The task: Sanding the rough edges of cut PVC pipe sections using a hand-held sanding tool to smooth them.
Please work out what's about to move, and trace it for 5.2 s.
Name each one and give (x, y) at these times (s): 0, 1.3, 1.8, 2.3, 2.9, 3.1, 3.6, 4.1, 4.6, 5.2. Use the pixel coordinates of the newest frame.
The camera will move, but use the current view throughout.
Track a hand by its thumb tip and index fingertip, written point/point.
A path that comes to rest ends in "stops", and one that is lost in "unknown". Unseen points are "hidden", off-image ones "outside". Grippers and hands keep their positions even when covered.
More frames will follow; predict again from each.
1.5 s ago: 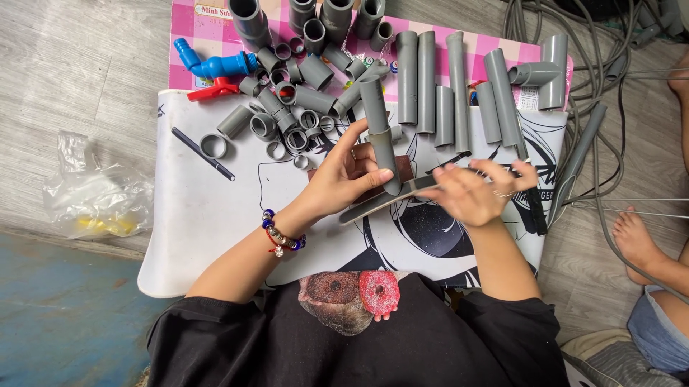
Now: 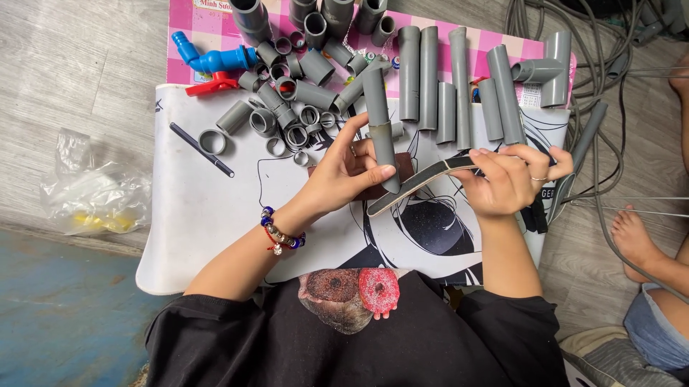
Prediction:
grey PVC pipe with a joint and tapered tip: (381, 129) (370, 139) (382, 130) (381, 131) (361, 118) (365, 126) (368, 142) (363, 141) (365, 143) (369, 144)
long black sanding file: (433, 174) (446, 166) (412, 188) (430, 184) (425, 171) (411, 180) (406, 186) (410, 187) (397, 199) (410, 193)
left hand: (389, 171)/(378, 113) (388, 182)/(388, 116) (390, 171)/(381, 105) (394, 172)/(382, 108) (373, 154)/(353, 97) (374, 162)/(364, 104) (374, 183)/(361, 118) (375, 179)/(361, 121) (380, 180)/(364, 119) (382, 183)/(367, 120)
right hand: (449, 170)/(470, 149) (457, 167)/(472, 157) (402, 194)/(410, 169) (437, 162)/(444, 171) (416, 176)/(426, 160) (403, 176)/(402, 168) (392, 192)/(401, 172) (402, 191)/(408, 172) (385, 200)/(393, 183) (401, 195)/(409, 176)

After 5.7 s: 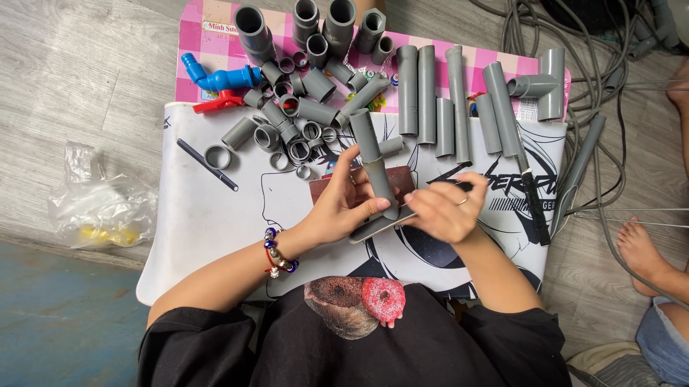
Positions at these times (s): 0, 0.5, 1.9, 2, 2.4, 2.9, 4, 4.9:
grey PVC pipe with a joint and tapered tip: (374, 163) (371, 156) (357, 180) (359, 181) (361, 185) (360, 179) (352, 174) (361, 173)
long black sanding file: (407, 213) (486, 164) (401, 215) (391, 224) (395, 227) (404, 208) (419, 202) (390, 236)
left hand: (388, 202)/(371, 138) (379, 195)/(367, 135) (383, 208)/(377, 181) (386, 212)/(379, 185) (388, 211)/(381, 188) (385, 205)/(376, 164) (379, 197)/(364, 165) (380, 190)/(374, 170)
right hand: (396, 216)/(405, 197) (484, 144)/(476, 156) (398, 212)/(406, 201) (390, 214)/(404, 205) (395, 223)/(402, 213) (408, 207)/(419, 193) (418, 207)/(425, 186) (392, 235)/(392, 226)

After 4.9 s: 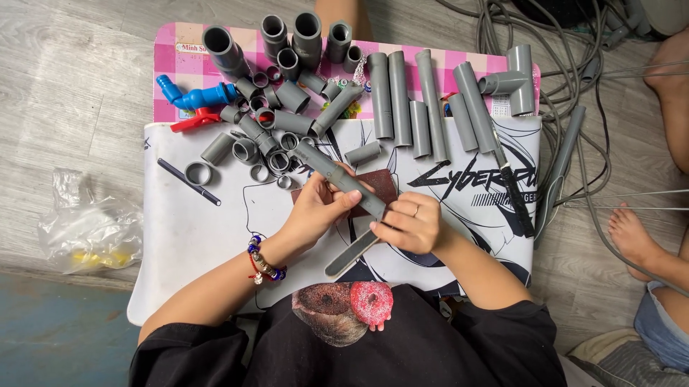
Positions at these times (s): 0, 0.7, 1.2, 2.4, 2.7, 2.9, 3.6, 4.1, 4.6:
grey PVC pipe with a joint and tapered tip: (339, 177) (336, 183) (338, 186) (335, 182) (334, 182) (336, 181) (339, 179) (321, 162) (311, 159)
long black sanding file: (371, 238) (382, 221) (375, 231) (392, 209) (394, 209) (378, 225) (380, 217) (371, 212) (407, 168)
left hand: (359, 193)/(352, 174) (355, 198)/(352, 178) (361, 201)/(353, 180) (360, 197)/(352, 176) (359, 197)/(351, 176) (361, 196)/(353, 175) (363, 192)/(354, 171) (344, 178)/(335, 153) (338, 172)/(328, 143)
right hand: (373, 236)/(373, 227) (383, 223)/(385, 206) (373, 235)/(386, 214) (386, 210)/(403, 191) (393, 205)/(408, 189) (376, 221)/(391, 201) (383, 210)/(394, 194) (382, 203)/(377, 190) (405, 170)/(412, 165)

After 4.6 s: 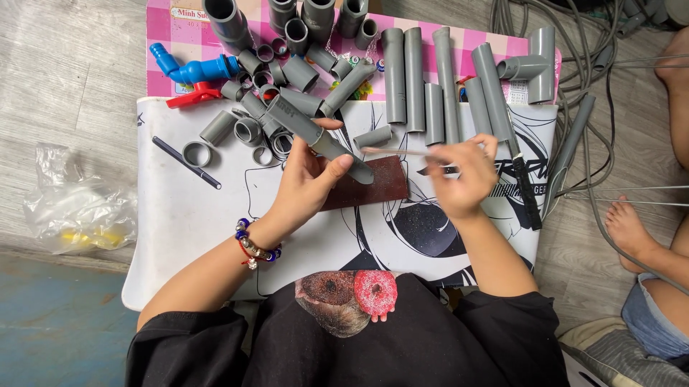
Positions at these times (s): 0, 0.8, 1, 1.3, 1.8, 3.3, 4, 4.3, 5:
grey PVC pipe with a joint and tapered tip: (321, 141) (350, 157) (348, 153) (350, 148) (345, 136) (353, 139) (350, 136) (353, 138) (346, 131)
long black sanding file: (422, 155) (394, 219) (396, 219) (406, 225) (409, 222) (400, 222) (397, 222) stops
left hand: (349, 156)/(339, 124) (372, 177)/(363, 129) (370, 175)/(360, 129) (356, 167)/(317, 107) (381, 208)/(372, 135) (371, 202)/(374, 141) (380, 220)/(377, 139) (372, 204)/(374, 135) (378, 219)/(367, 129)
right hand: (421, 158)/(428, 152) (372, 210)/(384, 193) (375, 205)/(381, 193) (383, 195)/(381, 192) (389, 189)/(387, 186) (385, 192)/(385, 191) stops

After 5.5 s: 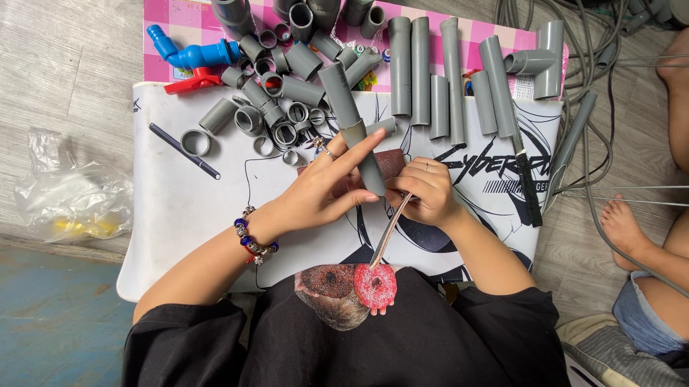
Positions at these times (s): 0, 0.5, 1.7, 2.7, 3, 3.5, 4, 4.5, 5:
grey PVC pipe with a joint and tapered tip: (353, 131) (338, 116) (348, 133) (359, 145) (360, 144) (333, 121) (351, 143) stops
long black sanding file: (395, 219) (393, 217) (373, 215) (371, 201) (373, 197) (396, 196) (375, 193) (398, 179) (386, 186)
left hand: (373, 196)/(377, 133) (373, 196)/(364, 121) (360, 173)/(369, 147) (377, 181)/(385, 154) (377, 178)/(385, 152) (352, 156)/(279, 75) (364, 173)/(296, 91) (360, 168)/(288, 92) (360, 168)/(290, 95)
right hand: (381, 190)/(385, 187) (380, 187)/(384, 188) (372, 195)/(381, 181) (379, 199)/(387, 187) (381, 195)/(386, 185) (395, 179)/(397, 178) (370, 185)/(384, 181) (396, 173)/(404, 164) (383, 180)/(396, 176)

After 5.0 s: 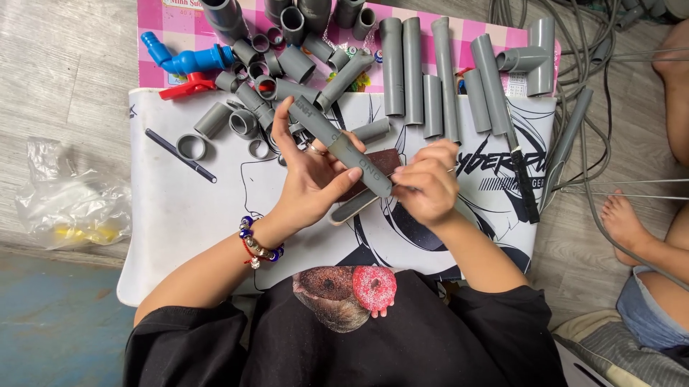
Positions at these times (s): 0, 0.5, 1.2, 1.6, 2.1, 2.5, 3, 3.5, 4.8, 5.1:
long black sanding file: (382, 187) (384, 187) (377, 196) (386, 188) (380, 191) (378, 193) (389, 200) (386, 190) (403, 182) (398, 197)
left hand: (356, 171)/(285, 100) (355, 173)/(285, 99) (358, 171)/(287, 100) (357, 173)/(286, 101) (357, 169)/(285, 100) (357, 169)/(283, 101) (359, 164)/(292, 93) (360, 173)/(293, 99) (354, 166)/(278, 99) (359, 166)/(298, 85)
right hand: (379, 181)/(392, 178) (386, 187)/(397, 175) (380, 200)/(390, 187) (389, 188)/(399, 176) (384, 196)/(394, 180) (377, 193)/(392, 183) (388, 203)/(391, 190) (390, 192)/(397, 180) (402, 183)/(416, 175) (401, 182)/(409, 187)

